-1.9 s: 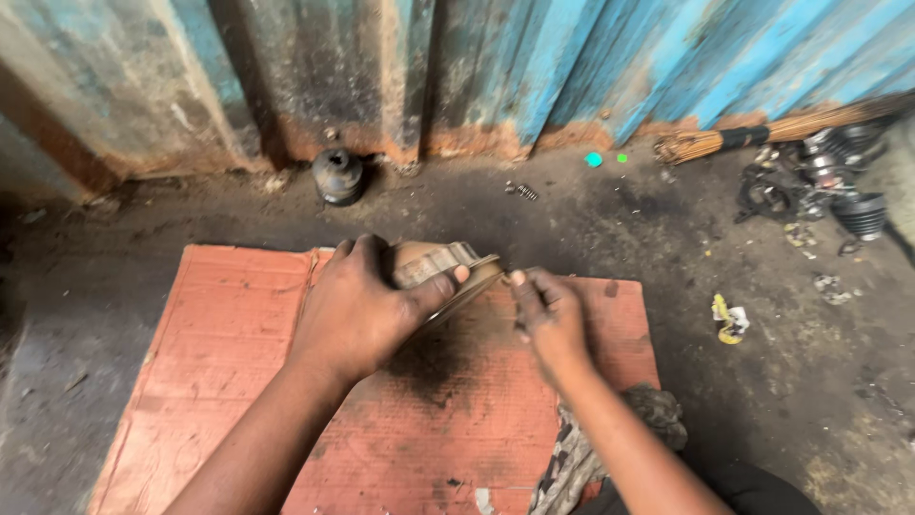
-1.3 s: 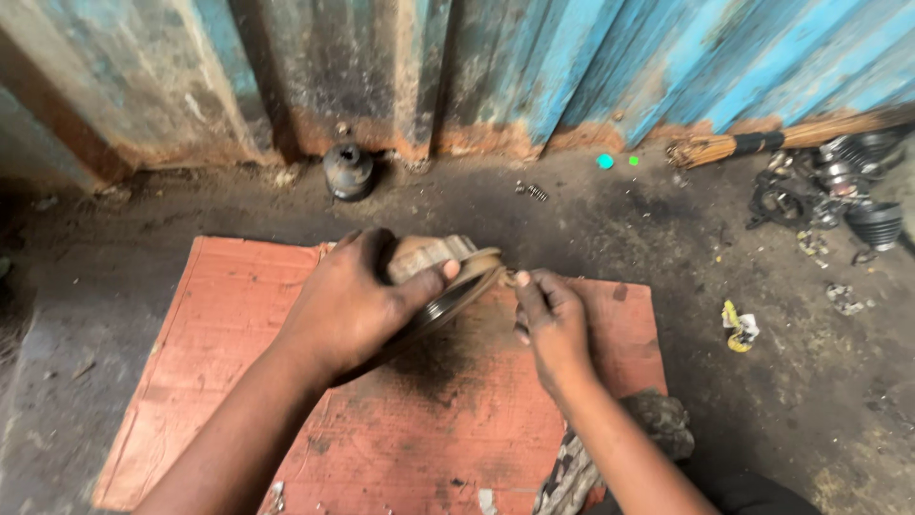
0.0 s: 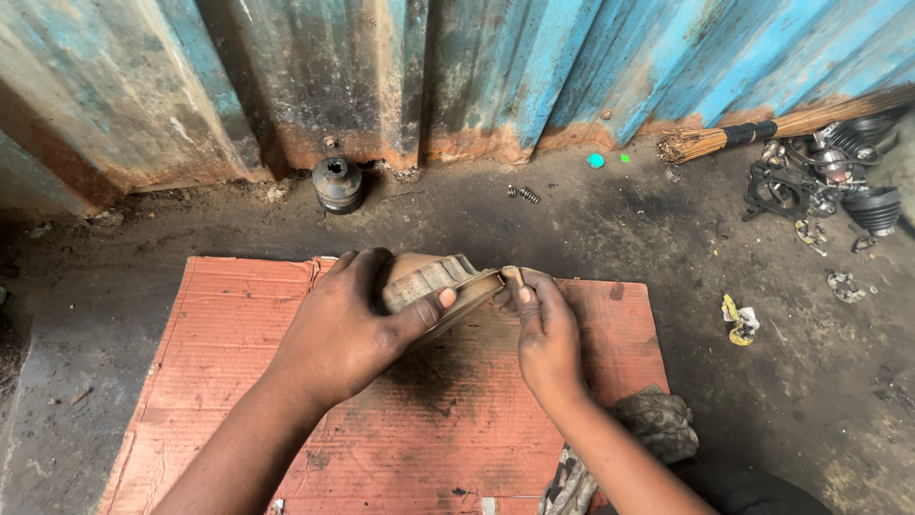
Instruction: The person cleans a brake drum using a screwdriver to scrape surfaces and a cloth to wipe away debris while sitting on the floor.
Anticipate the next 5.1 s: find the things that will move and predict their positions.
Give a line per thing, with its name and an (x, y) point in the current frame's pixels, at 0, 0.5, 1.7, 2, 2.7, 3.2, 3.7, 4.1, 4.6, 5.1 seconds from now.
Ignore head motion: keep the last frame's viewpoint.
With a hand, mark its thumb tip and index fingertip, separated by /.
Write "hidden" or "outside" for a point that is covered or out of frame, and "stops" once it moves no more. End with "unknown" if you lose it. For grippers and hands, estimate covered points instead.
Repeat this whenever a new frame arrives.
folded piece of brown sandpaper: (513, 279) (508, 277) (508, 281) (502, 283) (502, 271) (504, 276) (497, 288) (505, 278) (500, 283) (501, 271)
left hand: (449, 299)/(379, 255) (446, 294)/(381, 255) (456, 305)/(400, 276) (453, 306)/(396, 273) (437, 296)/(379, 267) (437, 295)/(384, 260) (429, 291)/(376, 254) (426, 296)/(377, 264) (435, 290)/(382, 262) (423, 296)/(381, 269)
right hand: (519, 289)/(506, 278) (514, 286)/(509, 268) (524, 294)/(516, 278) (518, 290)/(514, 274) (511, 288)/(509, 268) (511, 288)/(510, 270) (494, 295)/(495, 277) (504, 293)/(502, 282) (501, 289)/(498, 285) (515, 289)/(507, 281)

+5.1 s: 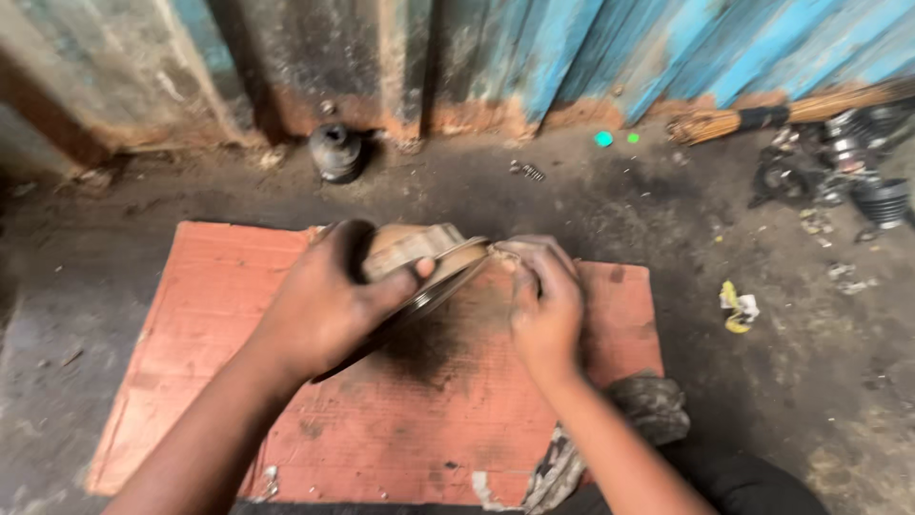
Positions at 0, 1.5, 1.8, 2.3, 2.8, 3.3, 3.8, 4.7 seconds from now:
rusty ribbed brake drum: (407, 272) (414, 270) (414, 280) (402, 289) (411, 290) (327, 300) (322, 296) (359, 309)
folded piece of brown sandpaper: (500, 253) (498, 263) (504, 275) (486, 278) (500, 273) (486, 274) (492, 261) (499, 249)
left hand: (420, 276)/(377, 248) (430, 279)/(379, 243) (435, 286)/(379, 241) (413, 271)/(373, 234) (411, 285)/(368, 238) (244, 241)/(282, 230) (277, 215)/(275, 249) (317, 223)/(317, 304)
right hand: (514, 272)/(506, 263) (518, 279)/(506, 263) (521, 290)/(510, 272) (505, 280)/(497, 256) (514, 288)/(505, 265) (497, 277)/(497, 268) (503, 262)/(502, 249) (516, 247)/(504, 240)

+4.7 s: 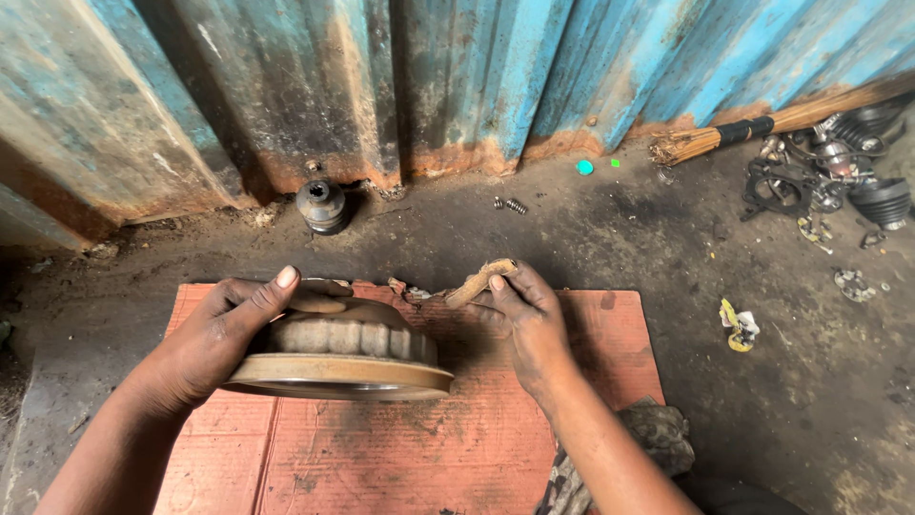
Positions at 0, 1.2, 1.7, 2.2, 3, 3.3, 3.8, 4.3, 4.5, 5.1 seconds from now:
rusty ribbed brake drum: (339, 352) (378, 346) (413, 327) (428, 327) (425, 329) (432, 335) (430, 335) (426, 324) stops
folded piece of brown sandpaper: (479, 282) (439, 343) (492, 274) (497, 284) (490, 294) (503, 294) (483, 329) (490, 276) (476, 308) (493, 287)
left hand: (293, 272)/(299, 349) (353, 300)/(368, 282) (407, 395)/(400, 271) (436, 395)/(421, 282) (438, 382)/(423, 274) (447, 400)/(428, 287) (441, 397)/(421, 300) (431, 375)/(406, 282) (432, 389)/(412, 280) (440, 396)/(421, 276)
right hand: (495, 279)/(483, 273) (447, 333)/(424, 322) (500, 275)/(488, 266) (526, 293)/(498, 269) (520, 302)/(496, 272) (526, 308)/(507, 277) (520, 335)/(494, 308) (505, 297)/(487, 271) (511, 295)/(492, 268) (519, 306)/(497, 285)

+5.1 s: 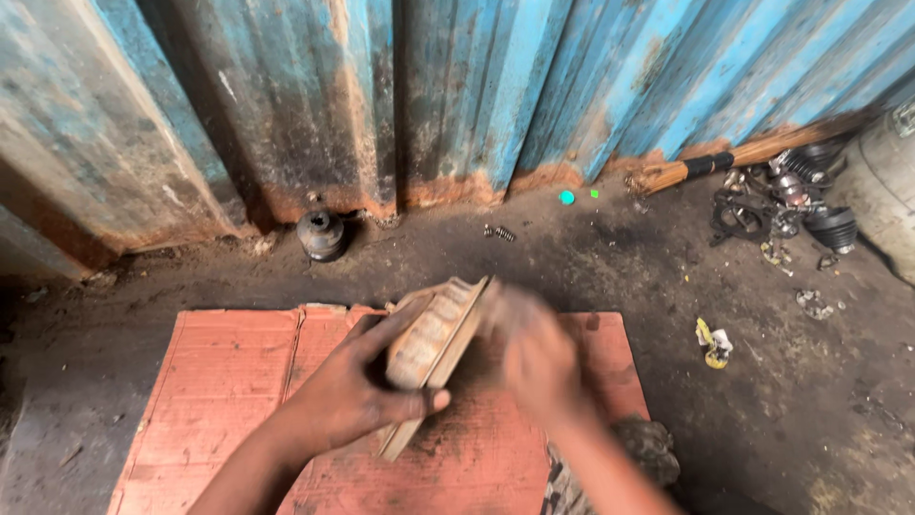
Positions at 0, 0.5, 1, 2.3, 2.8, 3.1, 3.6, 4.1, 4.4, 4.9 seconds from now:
rusty ribbed brake drum: (433, 349) (431, 363) (430, 357) (410, 353) (411, 357) (419, 356) (415, 354) (420, 363) stops
folded piece of brown sandpaper: (489, 312) (485, 337) (495, 290) (454, 335) (487, 301) (497, 288) (481, 308) (498, 316) (476, 338) (489, 342)
left hand: (445, 413)/(423, 303) (433, 442)/(424, 298) (434, 436)/(413, 299) (414, 424)/(409, 292) (407, 436)/(409, 295) (412, 431)/(416, 296) (408, 430)/(414, 292) (409, 441)/(413, 303) (408, 436)/(412, 299) (414, 442)/(407, 309)
right hand: (513, 329)/(493, 310) (508, 343)/(486, 319) (517, 307)/(498, 281) (489, 340)/(463, 326) (508, 309)/(494, 294) (518, 297)/(504, 283) (517, 327)/(487, 303) (507, 324)/(493, 297) (500, 330)/(480, 314) (488, 342)/(480, 328)

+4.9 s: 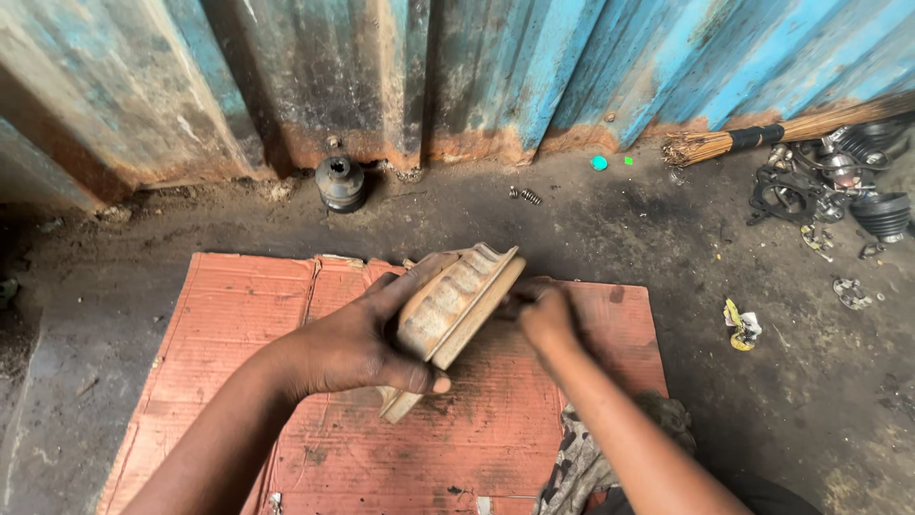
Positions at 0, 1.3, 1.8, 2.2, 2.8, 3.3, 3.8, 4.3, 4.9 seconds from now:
rusty ribbed brake drum: (448, 318) (462, 322) (466, 311) (467, 320) (452, 307) (472, 327) (449, 317) (468, 320) (439, 300)
folded piece of brown sandpaper: (510, 303) (540, 271) (537, 250) (524, 264) (496, 295) (502, 295) (509, 295) (485, 321) (453, 355)
left hand: (438, 394)/(433, 260) (467, 410)/(455, 265) (479, 388)/(456, 247) (470, 406)/(456, 260) (460, 375)/(440, 245) (468, 428)/(465, 275) (449, 400)/(443, 255) (468, 406)/(460, 269) (434, 369)/(439, 238)
right hand: (509, 303)/(502, 289) (555, 284)/(542, 267) (554, 265)/(541, 241) (528, 299)/(521, 280) (522, 289)/(494, 276) (523, 282)/(519, 277) (535, 307)/(518, 286) (533, 290)/(523, 271) (473, 345)/(454, 329)

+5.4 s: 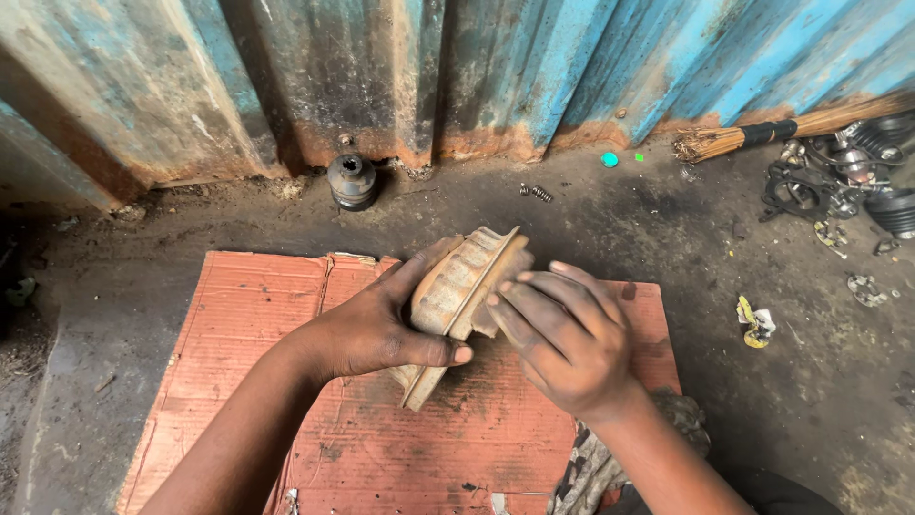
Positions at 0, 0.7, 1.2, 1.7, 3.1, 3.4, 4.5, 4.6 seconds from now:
rusty ribbed brake drum: (457, 300) (445, 300) (475, 316) (457, 303) (465, 318) (459, 315) stops
folded piece of brown sandpaper: (493, 308) (478, 299) (538, 287) (494, 307) (541, 252) (536, 251) (484, 323) (507, 294)
left hand: (463, 363)/(451, 237) (456, 362)/(441, 236) (472, 397)/(462, 252) (457, 373)/(451, 239) (459, 399)/(448, 252) (460, 387)/(450, 247) stops
right hand: (512, 315)/(495, 307) (503, 307)/(479, 295) (543, 293)/(529, 267) (521, 303)/(494, 287) (545, 254)/(541, 242) (537, 256)/(534, 241) (491, 330)/(482, 316) (526, 300)/(513, 279)

